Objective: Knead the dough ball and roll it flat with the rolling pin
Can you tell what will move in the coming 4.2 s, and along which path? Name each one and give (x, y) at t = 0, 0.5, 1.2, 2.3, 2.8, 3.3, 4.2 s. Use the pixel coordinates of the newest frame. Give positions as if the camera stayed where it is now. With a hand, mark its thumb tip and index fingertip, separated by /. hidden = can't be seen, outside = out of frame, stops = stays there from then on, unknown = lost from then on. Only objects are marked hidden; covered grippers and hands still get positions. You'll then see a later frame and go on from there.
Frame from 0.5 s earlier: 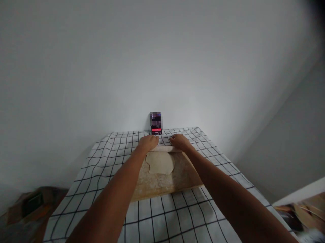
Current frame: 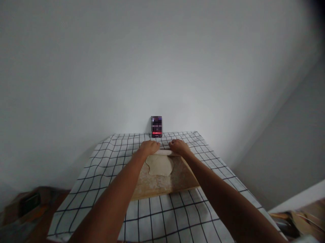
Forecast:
wooden rolling pin: (164, 153) (164, 159) (166, 172) (193, 148) (193, 148) (170, 152) (163, 159)
left hand: (157, 146)/(157, 148) (158, 154)/(158, 148) (151, 169)/(154, 161) (163, 161)/(157, 158) (158, 162)/(153, 165) (143, 140)/(144, 146) unknown
right hand: (171, 143)/(172, 145) (174, 153)/(174, 156) (171, 175)/(178, 170) (192, 159)/(193, 167) (191, 160)/(193, 168) (178, 163)/(184, 168) (171, 147)/(173, 148)

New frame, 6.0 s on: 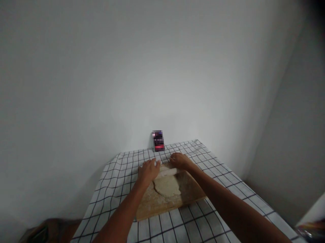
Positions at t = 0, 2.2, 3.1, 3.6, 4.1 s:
left hand: (160, 163)/(157, 160) (160, 169)/(159, 168) (161, 166)/(157, 166) (157, 154)/(153, 161) (162, 168)/(160, 168)
right hand: (171, 158)/(171, 160) (175, 164)/(175, 167) (173, 159)/(173, 157) (170, 151)/(172, 153) unknown

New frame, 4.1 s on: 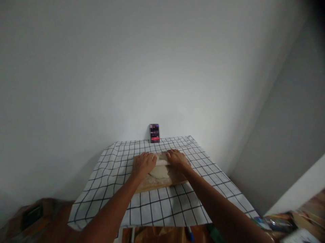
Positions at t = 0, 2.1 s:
wooden rolling pin: (161, 163) (162, 179)
left hand: (155, 156)/(154, 156) (153, 173)/(154, 164)

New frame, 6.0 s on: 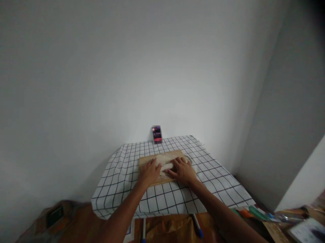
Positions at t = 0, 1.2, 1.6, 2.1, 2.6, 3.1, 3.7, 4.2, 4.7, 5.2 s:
wooden rolling pin: (166, 167) (175, 153) (179, 151) (182, 151) (174, 148) (163, 166) (165, 163) stops
flattened dough: (165, 163) (162, 156) (161, 164) (162, 163) stops
left hand: (159, 163)/(157, 158) (161, 148)/(160, 150) (163, 163)/(165, 156) (168, 159)/(167, 155) (146, 145)/(150, 148) (156, 157)/(157, 154) stops
right hand: (167, 168)/(171, 164) (179, 158)/(182, 162) (182, 157)/(183, 162) (183, 157)/(183, 163) (176, 154)/(180, 166) (170, 157)/(176, 162) unknown

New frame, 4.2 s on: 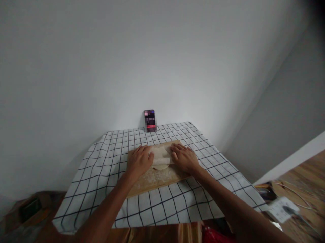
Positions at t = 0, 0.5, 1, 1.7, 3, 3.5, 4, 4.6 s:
wooden rolling pin: (161, 161) (162, 161) (161, 160) (160, 163) (160, 154) (161, 158) (160, 155) (162, 158)
right hand: (173, 151)/(169, 149) (173, 151)/(169, 149) (172, 152)/(169, 149) (172, 153)/(167, 152) (167, 143)/(167, 145) (167, 144)/(165, 141) unknown

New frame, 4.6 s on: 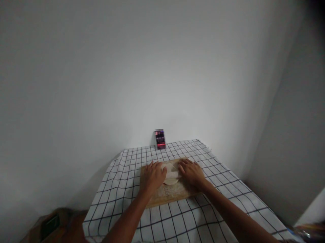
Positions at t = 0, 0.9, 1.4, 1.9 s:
wooden rolling pin: (172, 175) (174, 187) (171, 173) (168, 167)
left hand: (165, 169)/(163, 164) (167, 188)/(167, 178) (164, 180)/(166, 173) (162, 162)/(159, 159)
right hand: (180, 166)/(178, 166) (182, 185)/(179, 177) (178, 174)/(179, 171) (173, 156)/(174, 159)

